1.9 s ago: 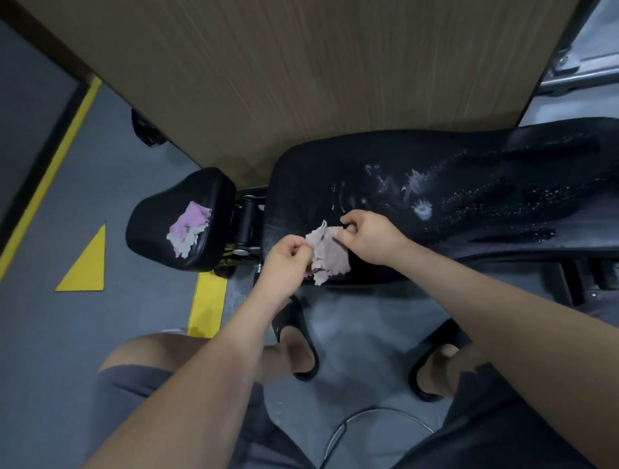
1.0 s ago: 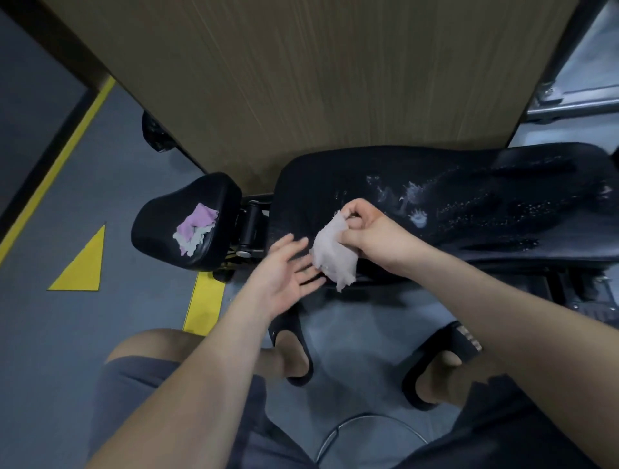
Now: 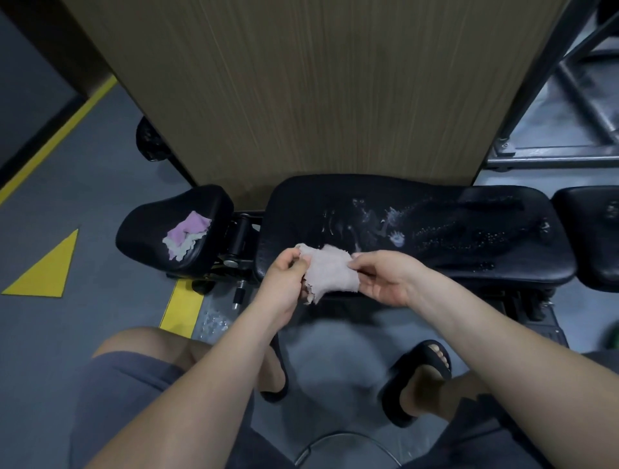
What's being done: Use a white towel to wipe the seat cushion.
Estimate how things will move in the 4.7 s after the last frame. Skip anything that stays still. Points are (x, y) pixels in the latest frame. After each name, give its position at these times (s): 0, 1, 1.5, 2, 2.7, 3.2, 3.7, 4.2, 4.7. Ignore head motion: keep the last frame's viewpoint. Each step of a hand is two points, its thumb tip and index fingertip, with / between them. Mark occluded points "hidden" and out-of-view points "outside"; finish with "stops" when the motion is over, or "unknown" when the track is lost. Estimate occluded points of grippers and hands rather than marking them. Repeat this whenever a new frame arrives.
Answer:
small white towel: (328, 271) (326, 261) (325, 276) (312, 276) (338, 273) (330, 266) (369, 260) (368, 265) (331, 271)
left hand: (307, 257)/(313, 260) (306, 263)/(312, 251) (307, 264)/(315, 258) (307, 267)/(308, 277) (283, 248)/(286, 246) (281, 248)/(282, 235) stops
right hand: (350, 269)/(349, 260) (342, 259)/(331, 246) (340, 269)/(332, 247) (319, 270)/(328, 275) (329, 292)/(339, 280) (350, 293)/(327, 268) (384, 291)/(369, 267) (372, 301)/(367, 275) (335, 294)/(330, 274)

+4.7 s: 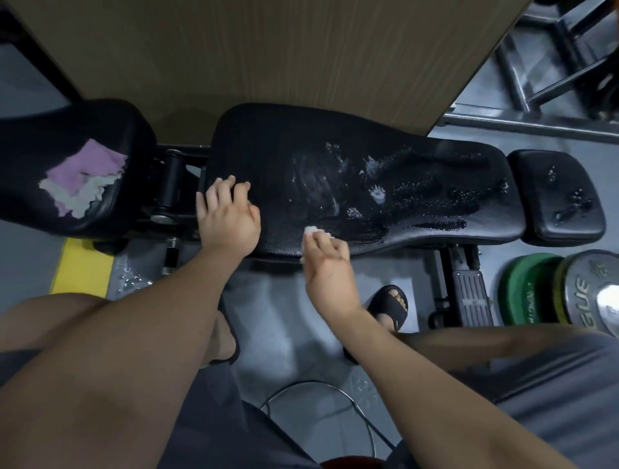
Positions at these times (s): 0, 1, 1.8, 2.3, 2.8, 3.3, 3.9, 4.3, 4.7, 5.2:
small white towel: (311, 233) (299, 165) (283, 161) (291, 133) (277, 137) (266, 151) (289, 216) (347, 223) (336, 161) (326, 153)
left hand: (245, 206)/(242, 187) (248, 188)/(241, 166) (247, 188)/(241, 167) (247, 187)/(242, 168) (247, 188)/(241, 168) (245, 189)/(237, 168) (249, 188)/(243, 174) (274, 182)/(269, 169) (296, 161)/(281, 140) (294, 161)/(278, 140)
right hand: (316, 260)/(309, 235) (322, 182)/(299, 168) (305, 167)/(286, 165) (307, 139)/(293, 135) (291, 143)/(278, 144) (285, 159)/(269, 159) (317, 222)/(289, 218) (374, 236)/(339, 226) (355, 176)/(330, 163) (347, 168)/(323, 155)

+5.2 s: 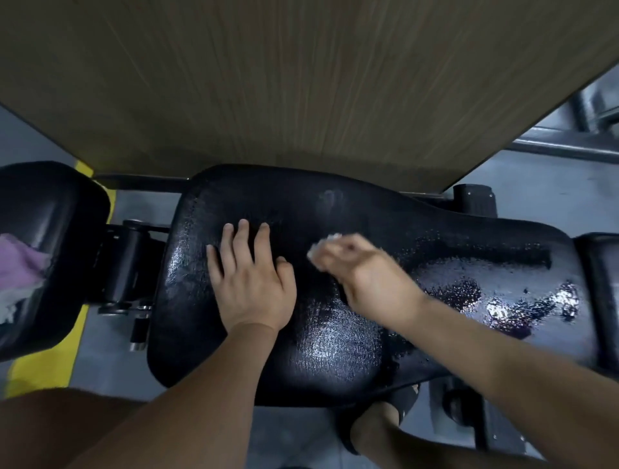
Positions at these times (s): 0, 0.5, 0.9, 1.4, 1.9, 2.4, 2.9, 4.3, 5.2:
small white towel: (321, 248) (331, 196) (276, 179) (304, 182) (304, 177) (192, 178) (270, 206) (434, 205) (388, 206)
right hand: (349, 270)/(316, 253) (356, 216)/(328, 196) (299, 199)/(273, 175) (328, 192)/(303, 168) (309, 173)/(303, 177) (215, 178)/(197, 184) (278, 209)/(265, 201) (440, 199)/(446, 215) (407, 241)/(387, 203)

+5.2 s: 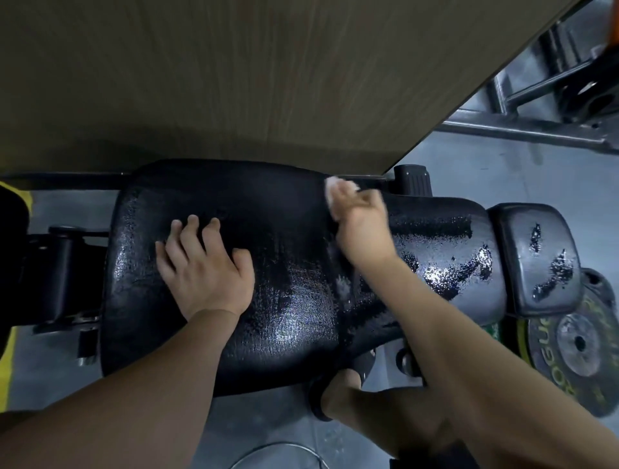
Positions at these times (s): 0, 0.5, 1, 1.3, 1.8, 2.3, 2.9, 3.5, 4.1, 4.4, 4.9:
small white towel: (336, 192) (298, 211) (296, 202) (300, 196) (295, 185) (276, 233) (300, 215) (307, 240) (279, 294) (270, 333) (282, 303)
right hand: (355, 225)/(334, 190) (302, 214)/(311, 218) (310, 201)/(317, 207) (307, 204)/(309, 188) (309, 191)/(305, 184) (293, 239)/(282, 221) (319, 221)/(303, 204) (319, 246)/(309, 236) (299, 300)/(279, 281) (293, 340)/(269, 320) (308, 302)/(284, 293)

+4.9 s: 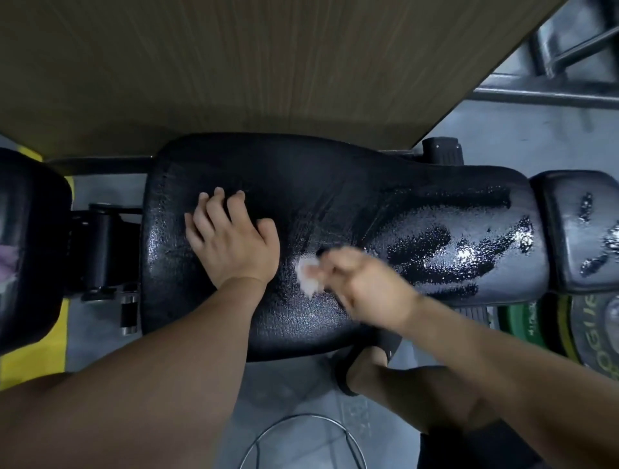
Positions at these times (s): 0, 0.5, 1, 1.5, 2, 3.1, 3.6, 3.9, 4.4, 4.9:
small white towel: (309, 274) (304, 251) (290, 210) (281, 304) (242, 233) (225, 270) (223, 306) (256, 346) (259, 338) (281, 349)
left hand: (254, 222)/(235, 200) (255, 222)/(235, 200) (251, 222)/(240, 199) (202, 290)/(188, 256) (200, 292)/(186, 258) (198, 300)/(186, 270) (189, 307)/(186, 275) (181, 307)/(186, 278) (184, 300)/(184, 279) (211, 294)/(193, 273)
right hand: (334, 273)/(310, 265) (322, 249)/(302, 240) (304, 221)/(291, 207) (297, 301)/(273, 297) (257, 236)/(253, 236) (247, 259)/(218, 264) (240, 301)/(215, 299) (274, 338)/(245, 336) (283, 346)/(261, 324) (307, 369)/(286, 345)

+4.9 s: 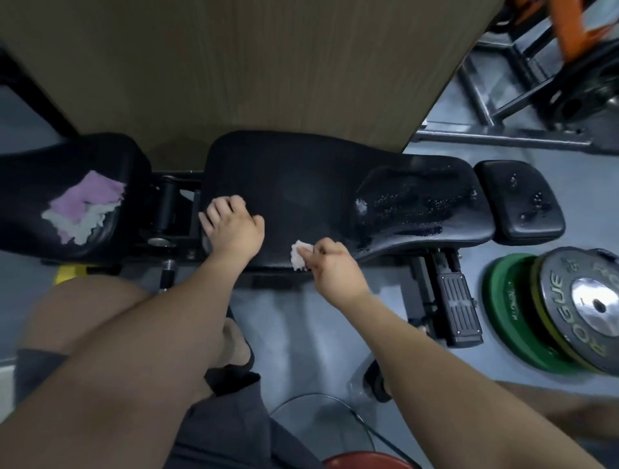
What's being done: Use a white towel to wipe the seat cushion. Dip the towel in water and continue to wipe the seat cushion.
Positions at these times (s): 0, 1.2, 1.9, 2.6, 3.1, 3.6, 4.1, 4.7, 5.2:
small white towel: (301, 254) (378, 235) (360, 267) (351, 270) (388, 251) (403, 240) (319, 196) outside outside
left hand: (251, 218)/(238, 207) (320, 257)/(316, 215) (313, 259)/(315, 223) (312, 258)/(316, 223) (312, 257)/(315, 221) (310, 256)/(314, 221) (314, 173)/(310, 171) outside outside
right hand: (320, 269)/(304, 253) (382, 245)/(374, 236) (365, 261)/(367, 268) (352, 272)/(353, 271) (393, 245)/(391, 252) (405, 245)/(400, 244) (320, 197)/(320, 187) outside outside

